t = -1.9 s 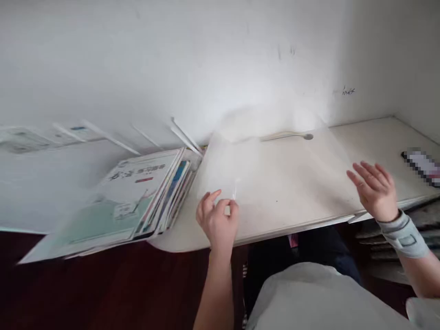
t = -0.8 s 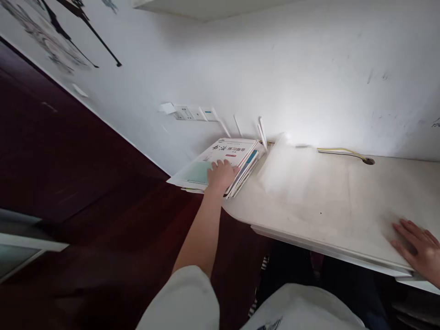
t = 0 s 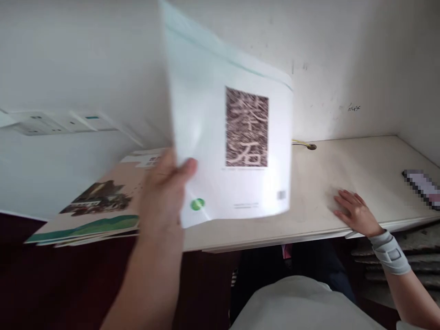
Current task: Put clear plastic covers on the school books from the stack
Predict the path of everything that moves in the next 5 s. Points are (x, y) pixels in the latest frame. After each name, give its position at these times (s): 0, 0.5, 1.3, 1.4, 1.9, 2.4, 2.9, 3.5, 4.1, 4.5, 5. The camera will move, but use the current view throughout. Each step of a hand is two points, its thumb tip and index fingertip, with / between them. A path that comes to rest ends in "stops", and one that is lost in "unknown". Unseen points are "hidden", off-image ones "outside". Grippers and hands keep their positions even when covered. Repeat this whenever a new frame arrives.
white and green calligraphy book: (230, 133) (269, 187) (268, 191) (269, 191) (268, 190) (276, 188) (284, 185) (288, 190) (292, 188) stops
left hand: (202, 165)/(193, 145) (250, 189)/(250, 187) (243, 201)/(242, 195) (243, 203)/(241, 199) (244, 206)/(244, 201) unknown
right hand: (337, 211)/(334, 198) (336, 211)/(334, 199) (296, 225)/(291, 200) (293, 227)/(290, 202) (293, 227)/(290, 203) (294, 226)/(290, 203) (324, 210)/(330, 196) (332, 209)/(334, 195) (343, 210)/(343, 200) stops

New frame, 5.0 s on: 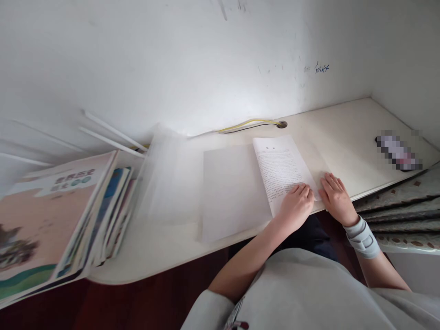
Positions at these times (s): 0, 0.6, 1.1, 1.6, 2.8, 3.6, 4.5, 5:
white and green calligraphy book: (265, 182) (266, 181) (267, 182) (268, 181) (271, 179) (272, 179) (278, 178) (278, 177)
left hand: (308, 199)/(311, 191) (290, 203)/(298, 192) (299, 202)/(305, 191) (302, 200)/(308, 190) (300, 199)/(308, 189) (296, 200)/(304, 189) (306, 198)/(312, 188) (239, 186)/(235, 173)
right hand: (321, 191)/(319, 180) (321, 190)/(320, 180) (321, 191)/(321, 179) (320, 191)/(321, 179) (319, 191)/(320, 179) (328, 188)/(330, 176) (328, 189)/(330, 175) (319, 193)/(319, 177)

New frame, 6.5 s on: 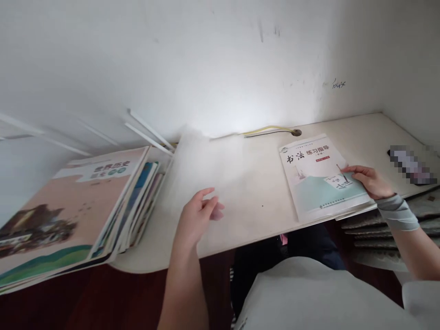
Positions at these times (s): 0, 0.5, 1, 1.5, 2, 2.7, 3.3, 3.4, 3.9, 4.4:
white and green calligraphy book: (319, 177) (315, 181) (314, 182) (315, 182) (311, 178) (313, 178) (315, 177) (312, 176) (305, 179) (304, 180)
left hand: (219, 196)/(214, 189) (292, 207)/(288, 191) (293, 207)/(288, 193) (293, 207)/(288, 192) (317, 198)/(321, 197) (330, 193)/(335, 198) (285, 206)/(281, 204) (273, 211)/(263, 198) (255, 213)/(255, 204) (255, 213)/(257, 206)
right hand: (350, 176)/(343, 173) (341, 185)/(337, 178) (345, 185)/(346, 180) (345, 185)/(343, 180) (337, 191)/(328, 176) (337, 194)/(330, 178) (298, 206)/(297, 183) (291, 208)/(288, 187) (281, 209)/(281, 194) (271, 222)/(269, 205)

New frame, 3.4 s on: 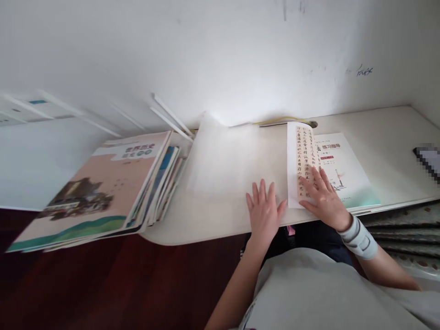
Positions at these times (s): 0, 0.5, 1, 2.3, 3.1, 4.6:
white and green calligraphy book: (327, 170) (318, 171) (318, 172) (317, 174) (317, 175) (314, 178)
left hand: (285, 200)/(275, 187) (267, 201)/(267, 192) (267, 201)/(269, 195) (271, 207)/(273, 193) (267, 198)/(269, 199) (311, 212)/(317, 197)
right hand: (302, 199)/(301, 179) (293, 200)/(293, 185) (282, 211)/(280, 194) (271, 226)/(277, 199) (275, 195)/(279, 171) (291, 158)/(292, 140)

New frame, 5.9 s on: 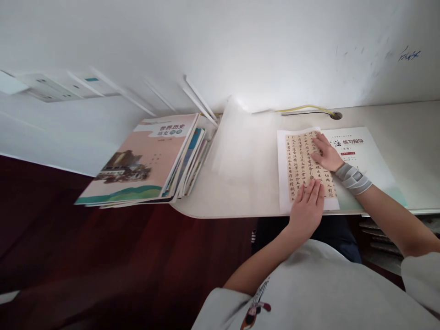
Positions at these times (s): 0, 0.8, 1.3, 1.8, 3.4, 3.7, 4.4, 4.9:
clear plastic book cover: (318, 168) (318, 168) (318, 168) (318, 168) (350, 158) (361, 161) (351, 170) (333, 186)
white and green calligraphy book: (331, 170) (328, 170) (327, 171) (325, 172) (360, 171) (369, 166) (356, 170) (337, 188)
left hand: (316, 203)/(323, 188) (307, 205)/(313, 190) (307, 208)/(313, 194) (302, 210)/(309, 196) (361, 163)/(362, 139) (358, 157)/(351, 139) (340, 141)/(331, 129) (300, 151)/(294, 152)
right hand: (310, 154)/(310, 138) (308, 157)/(309, 138) (305, 159)/(307, 140) (305, 159)/(306, 141) (418, 187)/(388, 156) (416, 208)/(422, 186) (390, 193)/(397, 179) (372, 164)/(373, 159)

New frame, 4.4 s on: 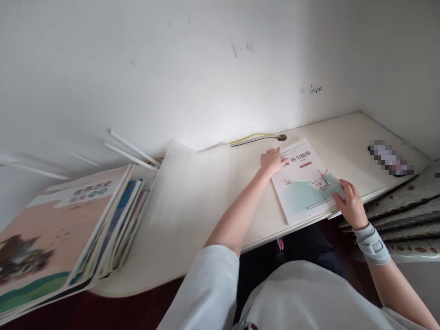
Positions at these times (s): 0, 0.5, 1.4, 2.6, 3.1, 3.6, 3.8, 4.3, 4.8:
clear plastic book cover: (305, 181) (295, 200) (293, 197) (288, 193) (289, 189) (287, 189) (287, 189) (287, 190) (283, 188)
white and green calligraphy book: (305, 182) (294, 202) (292, 200) (286, 192) (286, 192) (286, 192) (286, 192) (285, 192) (281, 190)
left hand: (289, 158)/(280, 149) (256, 176)/(251, 178) (255, 170)/(257, 167) (280, 180)/(277, 169) (262, 175)/(249, 170) (285, 172)/(282, 161) (274, 172)/(268, 163) (250, 174)/(247, 171) (251, 167)/(248, 162)
right hand: (336, 193)/(338, 179) (320, 171)/(321, 166) (319, 159)/(314, 161) (284, 178)/(286, 166) (304, 167)/(307, 156) (283, 166)/(282, 165) (288, 170)/(289, 161) (298, 164)/(299, 155) (288, 162)/(286, 158)

